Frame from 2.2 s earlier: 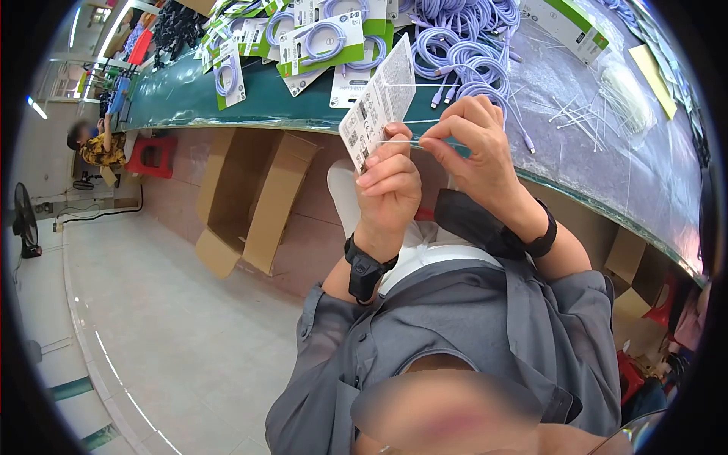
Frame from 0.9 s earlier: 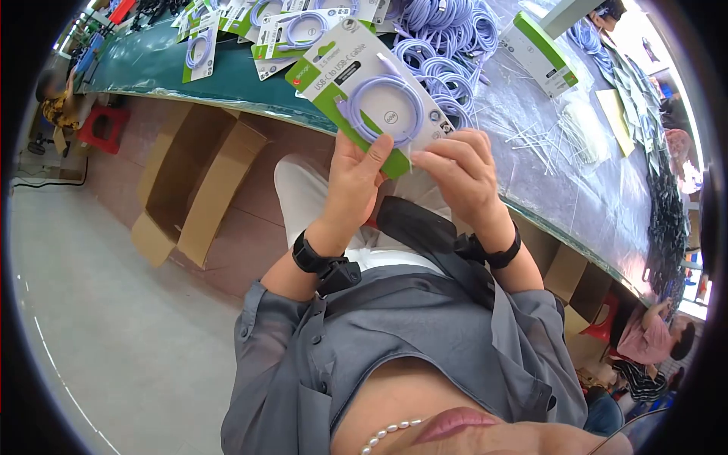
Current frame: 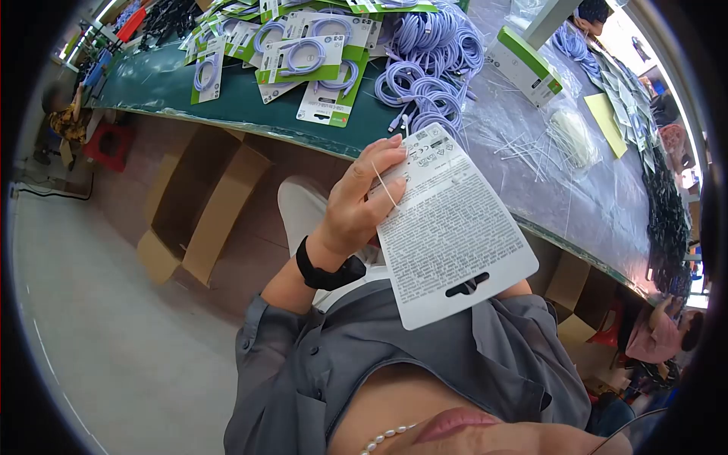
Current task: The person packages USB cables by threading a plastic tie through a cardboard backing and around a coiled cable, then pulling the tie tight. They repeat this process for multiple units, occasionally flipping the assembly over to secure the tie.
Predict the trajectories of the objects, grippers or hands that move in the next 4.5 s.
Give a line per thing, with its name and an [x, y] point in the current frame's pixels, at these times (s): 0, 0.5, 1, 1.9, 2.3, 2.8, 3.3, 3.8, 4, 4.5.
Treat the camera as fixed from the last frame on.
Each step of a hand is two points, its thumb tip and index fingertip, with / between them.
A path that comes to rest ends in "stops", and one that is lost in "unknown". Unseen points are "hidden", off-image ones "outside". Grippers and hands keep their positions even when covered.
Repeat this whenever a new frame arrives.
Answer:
green and white card with attached purple cable: [447, 225] [456, 236] [459, 236] [372, 107] [392, 131] [455, 211] [464, 208] [457, 213] [459, 213] [467, 211]
white plastic tie: [384, 184] [402, 207] [395, 200] [420, 165] [417, 156] [382, 169] [387, 173] [392, 176] [401, 184] [399, 186]
left hand: [404, 196]/[403, 184] [408, 202]/[411, 191] [408, 199]/[410, 193] [395, 164]/[375, 137] [398, 169]/[383, 144] [407, 188]/[404, 170] [409, 190]/[410, 175] [403, 190]/[406, 177] [406, 191]/[409, 181] [402, 194]/[414, 185]
right hand: [435, 168]/[418, 148] [432, 186]/[421, 162] [432, 199]/[426, 173] [433, 175]/[437, 166] [426, 171]/[426, 161] [425, 218]/[421, 175] [437, 220]/[420, 169] [429, 219]/[409, 179] [440, 219]/[422, 175] [413, 211]/[414, 181]

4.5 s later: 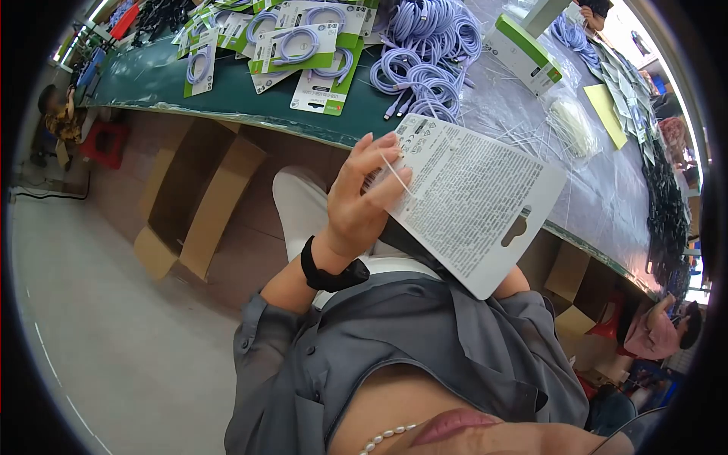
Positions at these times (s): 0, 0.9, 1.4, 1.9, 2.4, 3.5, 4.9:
green and white card with attached purple cable: [466, 199] [372, 101] [467, 215] [409, 126] [393, 123] [379, 117] [374, 128]
white plastic tie: [396, 174] [401, 160] [395, 183] [398, 177] [401, 184] [398, 167] [397, 180]
left hand: [399, 182]/[410, 171] [381, 158]/[367, 130] [405, 190]/[408, 179] [386, 175]/[371, 137] [388, 171]/[388, 141] [384, 163]/[378, 137] [388, 176]/[378, 151]
right hand: [410, 199]/[411, 168] [418, 168]/[415, 153] [472, 230]/[479, 220] [448, 152]/[449, 136] [406, 187]/[406, 148] [436, 163]/[442, 133] [408, 176]/[406, 144]

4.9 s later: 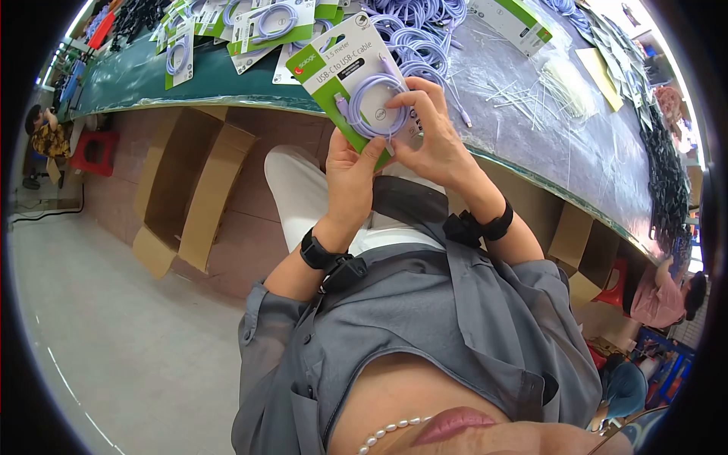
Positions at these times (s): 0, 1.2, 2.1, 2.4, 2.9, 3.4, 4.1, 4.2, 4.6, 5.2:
green and white card with attached purple cable: [358, 89] [358, 99] [359, 87] [386, 73] [399, 49] outside hidden hidden hidden hidden
white plastic tie: [388, 140] [381, 148] [381, 133] [391, 116] [385, 76] hidden hidden hidden hidden hidden
coiled purple USB cable: hidden hidden hidden hidden [434, 58] [434, 58] [461, 34] [470, 28] [489, 45] [521, 82]
left hand: [378, 138]/[365, 113] [365, 142]/[355, 119] [349, 131]/[355, 108] [366, 110]/[369, 90] [369, 73]/[374, 77] outside [455, 23]/[447, 13] [469, 30]/[463, 27] [480, 41]/[483, 44] [514, 85]/[514, 87]
right hand: [399, 136]/[394, 102] [389, 149]/[384, 132] [402, 109]/[396, 91] [416, 80]/[400, 86] [431, 69]/[418, 76] [471, 76]/[471, 72] [530, 74]/[530, 71] [509, 77]/[509, 70] [502, 83]/[500, 66] [544, 100]/[553, 87]

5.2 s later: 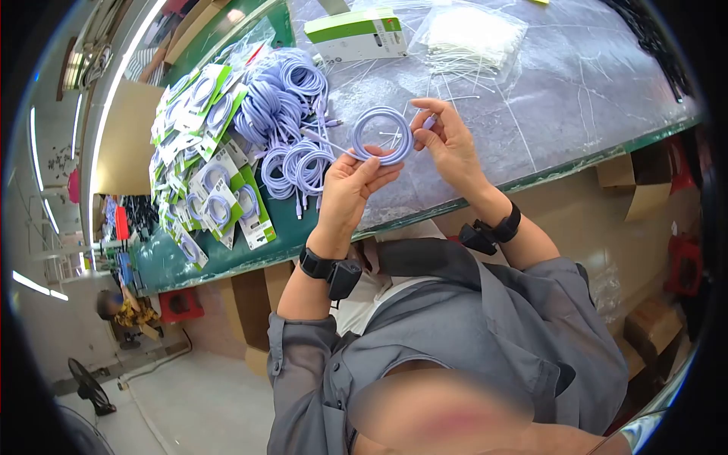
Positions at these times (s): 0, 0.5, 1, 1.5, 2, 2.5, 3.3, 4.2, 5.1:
coiled purple USB cable: [381, 135] [378, 131] [387, 185] [378, 233] [393, 179] [454, 121] [442, 76] [372, 145] [370, 181]
green and white backing card: [356, 38] [356, 38] [356, 38] [356, 38] [356, 38] [357, 36] [341, 31] [396, 163] [382, 169]
left hand: [370, 155]/[377, 148] [370, 149]/[378, 144] [373, 188]/[387, 201] [376, 241]/[377, 256] [382, 183]/[384, 207] [327, 58]/[318, 23] [295, 39]/[295, 37] [354, 174]/[378, 157] [345, 182]/[352, 165]
right hand: [413, 133]/[416, 102] [403, 138]/[393, 127] [410, 186]/[395, 173] [394, 239]/[378, 226] [416, 180]/[397, 171] [481, 137]/[464, 120] [445, 104]/[445, 80] [367, 139]/[362, 144] [351, 175]/[338, 168]

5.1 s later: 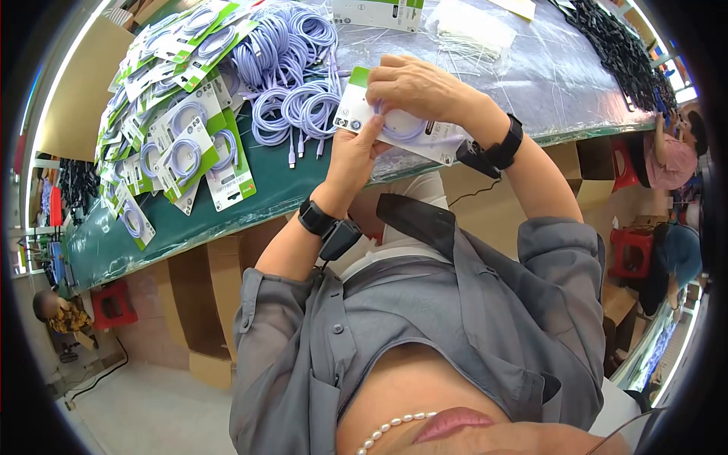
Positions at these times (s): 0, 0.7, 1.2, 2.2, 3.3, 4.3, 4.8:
coiled purple USB cable: [400, 119] [381, 106] [375, 106] [381, 116] [304, 113] [346, 103] [355, 81]
green and white backing card: [400, 116] [392, 105] [380, 105] [385, 127] [336, 118] [373, 112] [388, 86]
white plastic tie: hidden hidden hidden hidden hidden [439, 85] [443, 112]
left hand: [377, 114]/[381, 102] [377, 118]/[382, 106] [364, 114]/[369, 103] [379, 135]/[383, 120] [311, 134]/[308, 118] [347, 123]/[345, 106] [357, 99]/[362, 87]
right hand: [387, 106]/[376, 98] [391, 135]/[389, 80] [405, 136]/[401, 90] [408, 141]/[401, 126] [460, 105]/[462, 102] [454, 81]/[457, 80] [451, 115]/[452, 111]

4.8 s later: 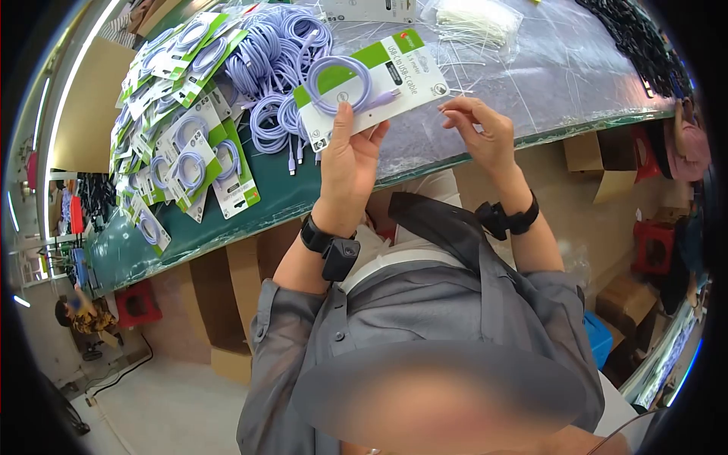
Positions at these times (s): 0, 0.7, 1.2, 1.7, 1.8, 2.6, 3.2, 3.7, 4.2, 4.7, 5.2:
coiled purple USB cable: [339, 85] [345, 85] [346, 90] [350, 93] [350, 94] [351, 94] [371, 107] [397, 112] [396, 116] [483, 180] [501, 184]
green and white backing card: [371, 89] [384, 78] [386, 82] [392, 87] [391, 87] [392, 83] [408, 113] [404, 123] [399, 124] [447, 160] [461, 163]
white plastic tie: [439, 110] [398, 125] [402, 123] [402, 126] [402, 127] [401, 130] [389, 164] [407, 179] [410, 173] hidden hidden
left hand: [342, 105]/[349, 90] [338, 105]/[359, 95] [340, 107]/[364, 98] [344, 111]/[374, 103] [345, 112]/[372, 103] [348, 112]/[377, 102] [372, 131]/[389, 125] [395, 144]/[391, 123] [390, 148]/[386, 126] [424, 180]/[431, 155] [434, 181]/[447, 156]
right hand: [448, 112]/[449, 108] [419, 135]/[416, 126] [415, 132]/[411, 125] [416, 131]/[411, 125] [416, 133]/[412, 127] [415, 139]/[412, 130] [423, 142]/[421, 128] [429, 162]/[412, 143] [423, 170]/[417, 160] [417, 181]/[417, 164] [417, 177]/[419, 152]

